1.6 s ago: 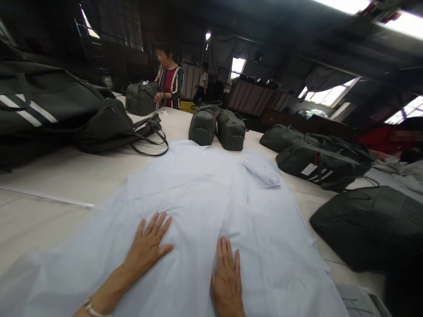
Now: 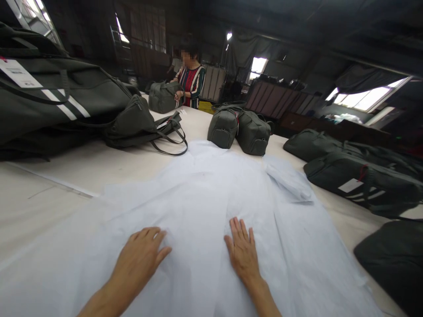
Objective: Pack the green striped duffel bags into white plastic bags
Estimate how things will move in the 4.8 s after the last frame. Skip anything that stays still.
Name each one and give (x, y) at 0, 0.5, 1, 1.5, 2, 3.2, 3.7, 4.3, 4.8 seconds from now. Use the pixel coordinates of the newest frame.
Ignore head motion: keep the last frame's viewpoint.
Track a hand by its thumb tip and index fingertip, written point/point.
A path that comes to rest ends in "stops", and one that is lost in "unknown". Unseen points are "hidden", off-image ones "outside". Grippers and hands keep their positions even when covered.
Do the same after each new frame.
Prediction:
white translucent plastic wrapping bag: (192, 251) (205, 251) (205, 250) (204, 250) (203, 251) (201, 244) (209, 247) stops
left hand: (169, 244)/(168, 230) (200, 251)/(205, 224) (212, 246)/(215, 220) (225, 231)/(224, 221) (223, 221)/(222, 222) (228, 216)/(228, 202) stops
right hand: (230, 235)/(233, 219) (224, 241)/(229, 222) (224, 240)/(229, 222) (226, 241)/(228, 223) (226, 243)/(229, 222) outside outside outside outside

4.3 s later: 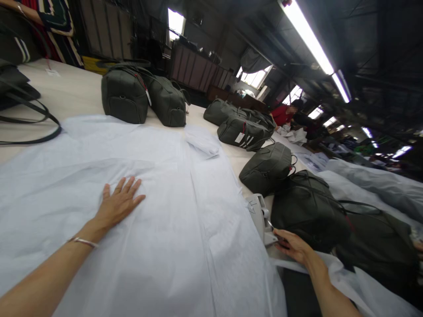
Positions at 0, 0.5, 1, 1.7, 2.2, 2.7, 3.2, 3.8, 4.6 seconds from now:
white translucent plastic wrapping bag: (119, 238) (115, 240) (116, 237) (109, 234) (110, 248) outside hidden outside outside
piece of clear tape: hidden (271, 244) (194, 180) (151, 169) hidden hidden hidden hidden hidden
right hand: (273, 230)/(274, 231) (274, 237)/(273, 239) (191, 174)/(194, 174) (151, 168)/(158, 163) (149, 170)/(157, 161) unknown

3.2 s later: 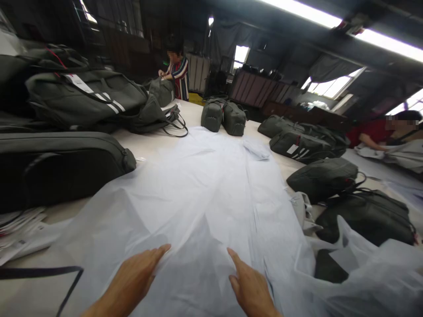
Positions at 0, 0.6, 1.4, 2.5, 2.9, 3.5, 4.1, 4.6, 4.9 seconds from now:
white translucent plastic wrapping bag: (188, 238) (196, 236) (189, 224) (178, 237) (182, 249) (190, 239) (193, 212) (194, 215) (193, 222)
piece of clear tape: hidden hidden hidden hidden hidden hidden hidden (319, 227) (315, 235)
left hand: (143, 276)/(169, 250) (213, 258)/(207, 238) (156, 239)/(161, 215) unknown
right hand: (236, 278)/(226, 252) (226, 232)/(225, 219) (226, 241)/(232, 226) (220, 235)/(226, 220) (212, 249)/(215, 230) (216, 247)/(217, 229) (315, 216)/(316, 219) (320, 222)/(319, 225) (312, 224)/(314, 227)

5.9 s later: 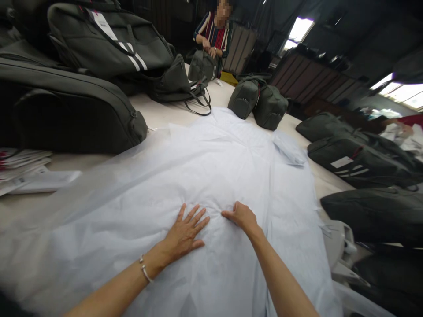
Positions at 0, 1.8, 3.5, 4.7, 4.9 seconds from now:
white translucent plastic wrapping bag: (185, 225) (211, 192) (203, 166) (219, 170) (219, 170)
left hand: (203, 246)/(210, 220) (196, 104)/(194, 105) unknown
right hand: (225, 212)/(233, 211) (278, 157)/(283, 160) (246, 142)/(249, 144) (246, 155)/(243, 144) (243, 150)/(243, 150)

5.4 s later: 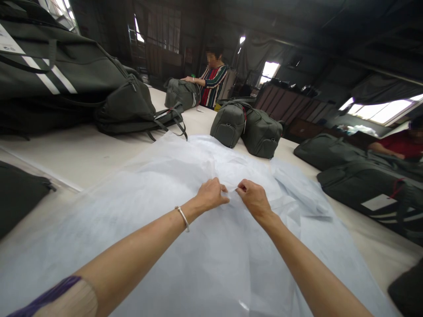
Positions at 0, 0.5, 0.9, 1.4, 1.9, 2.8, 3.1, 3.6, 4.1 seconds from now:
white translucent plastic wrapping bag: (198, 242) (199, 243) (200, 245) (199, 245) (199, 246) (208, 266) (188, 289) outside hidden
left hand: (228, 200)/(226, 193) (226, 200)/(227, 199) (233, 199)/(227, 202) (236, 203)/(229, 203) (231, 202)/(225, 204) (242, 147)/(231, 142) (165, 207)/(167, 182) outside unknown
right hand: (239, 189)/(238, 190) (238, 189)/(235, 187) (237, 192)/(231, 186) (239, 186)/(238, 188) (237, 187)/(237, 188) (268, 303)/(276, 263) outside outside outside

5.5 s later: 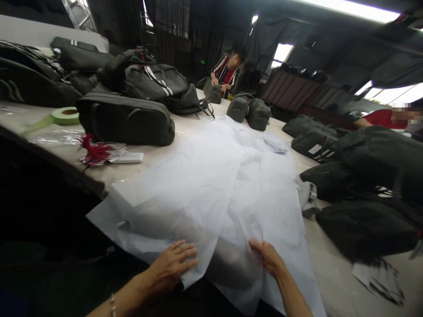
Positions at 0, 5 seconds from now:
right hand: (249, 239)/(250, 241) (321, 192)/(320, 196)

